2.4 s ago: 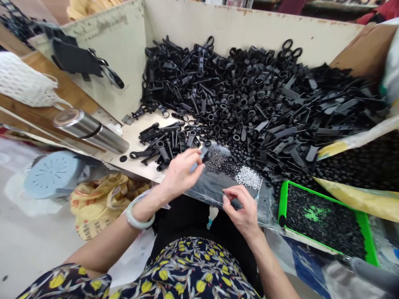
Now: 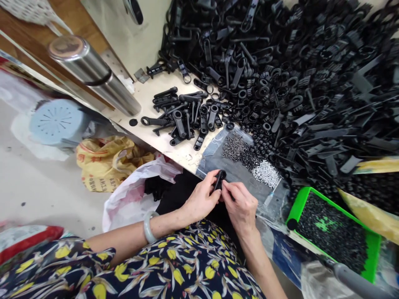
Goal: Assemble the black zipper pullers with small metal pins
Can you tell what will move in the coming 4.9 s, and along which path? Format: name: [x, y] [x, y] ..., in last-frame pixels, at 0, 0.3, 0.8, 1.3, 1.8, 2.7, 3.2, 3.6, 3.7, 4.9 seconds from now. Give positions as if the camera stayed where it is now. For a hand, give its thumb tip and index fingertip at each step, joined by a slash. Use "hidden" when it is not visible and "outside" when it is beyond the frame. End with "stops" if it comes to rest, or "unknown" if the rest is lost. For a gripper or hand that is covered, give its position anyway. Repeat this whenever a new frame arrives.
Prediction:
black plastic puller with ring end: [219, 181] [219, 181] [218, 178] [216, 177] [214, 179] [234, 174] [227, 174] stops
left hand: [219, 192]/[222, 172] [218, 192]/[223, 172] [219, 191]/[222, 171] [221, 193]/[221, 173] [224, 182]/[219, 174] [247, 186]/[236, 167] [238, 183]/[232, 164] [240, 179]/[233, 169] stops
right hand: [225, 187]/[221, 184] [226, 184]/[223, 185] [224, 180]/[221, 185] [222, 188]/[218, 186] [247, 178]/[241, 171] [245, 183]/[245, 188] [241, 196]/[242, 188] [235, 192]/[238, 186] [236, 191]/[239, 185] [225, 188]/[223, 177]

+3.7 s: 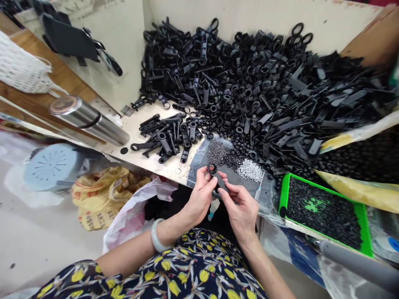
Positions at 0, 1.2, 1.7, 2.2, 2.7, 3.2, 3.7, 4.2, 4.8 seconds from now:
black plastic puller with ring end: [213, 177] [210, 178] [208, 184] [218, 179] [222, 180] [224, 181] stops
left hand: [219, 177]/[214, 171] [217, 178]/[214, 172] [205, 187]/[212, 171] [232, 153]/[232, 155] [234, 157]/[235, 155] [228, 182]/[230, 180] stops
right hand: [221, 191]/[224, 185] [210, 189]/[208, 180] [217, 192]/[210, 184] [221, 185]/[221, 176] [224, 184]/[224, 176] [245, 192]/[244, 184] [246, 179]/[246, 181] [245, 177]/[246, 181] [244, 179]/[242, 181]

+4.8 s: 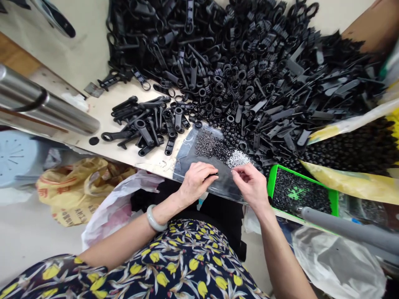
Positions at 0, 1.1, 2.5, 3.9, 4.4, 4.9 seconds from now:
grey electric screwdriver: [355, 230] [355, 230] [270, 175] hidden hidden [355, 253]
left hand: [218, 177]/[218, 174] [217, 176]/[219, 174] [216, 175]/[217, 177] [218, 177]/[218, 174] [144, 198]/[147, 191] [185, 156]/[184, 158]
right hand: [233, 171]/[231, 173] [277, 240]/[276, 244] [234, 163]/[242, 162] unknown

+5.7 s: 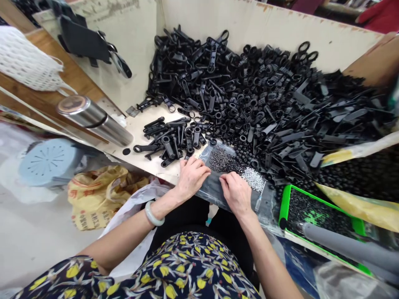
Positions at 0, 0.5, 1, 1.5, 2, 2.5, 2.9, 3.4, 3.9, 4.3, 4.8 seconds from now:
left hand: [210, 172]/[209, 173] [213, 172]/[213, 174] [217, 173]/[215, 173] [214, 171]/[213, 168] [213, 181]/[218, 170] [213, 184]/[217, 167] [218, 184]/[215, 163] [218, 182]/[214, 161] [219, 184]/[216, 163] [213, 184]/[212, 163] [194, 161]/[187, 163]
right hand: [222, 177]/[222, 179] [223, 180]/[220, 180] [223, 177]/[220, 177] [220, 176]/[219, 174] [219, 184]/[215, 183] [218, 186]/[214, 186] [219, 187]/[215, 184] [220, 186]/[218, 180] [220, 188]/[218, 185] [223, 189]/[222, 186] [221, 191]/[220, 189]

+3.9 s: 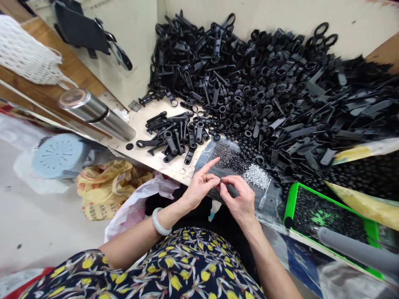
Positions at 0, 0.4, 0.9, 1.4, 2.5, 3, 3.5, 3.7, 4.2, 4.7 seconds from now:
black plastic puller with ring end: [190, 154] [190, 154] [192, 149] [203, 168] [218, 183] [217, 187] [216, 187] stops
left hand: [222, 181]/[219, 159] [216, 181]/[216, 159] [197, 157]/[190, 159] [208, 172]/[203, 172] [223, 190]/[220, 176] [220, 197]/[219, 181] stops

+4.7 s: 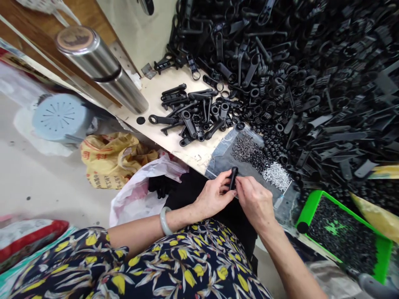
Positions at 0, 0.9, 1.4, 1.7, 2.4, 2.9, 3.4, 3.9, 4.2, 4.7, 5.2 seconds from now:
black plastic puller with ring end: [233, 178] [230, 177] [232, 182] [235, 182] [267, 180] [273, 192] [257, 199] [246, 202] [235, 192] [238, 198] [254, 210]
flat black plastic lever: hidden hidden hidden hidden [280, 191] [273, 197] [252, 212] hidden hidden hidden hidden
left hand: [236, 193]/[235, 171] [235, 193]/[234, 172] [241, 189]/[234, 179] [248, 184]/[243, 180] [271, 178]/[272, 170] [284, 194]/[282, 181] [270, 209]/[265, 195] [261, 212]/[259, 200] [249, 200]/[246, 189] [252, 210]/[248, 197] [266, 227]/[267, 215]
right hand: [239, 182]/[236, 182] [238, 187]/[231, 187] [293, 174]/[288, 165] [320, 160]/[315, 156] [291, 196]/[279, 187] [277, 200]/[272, 186] [261, 213]/[268, 205] [248, 217]/[258, 206] [235, 211]/[249, 198] [237, 213]/[232, 198] [247, 227]/[241, 215]

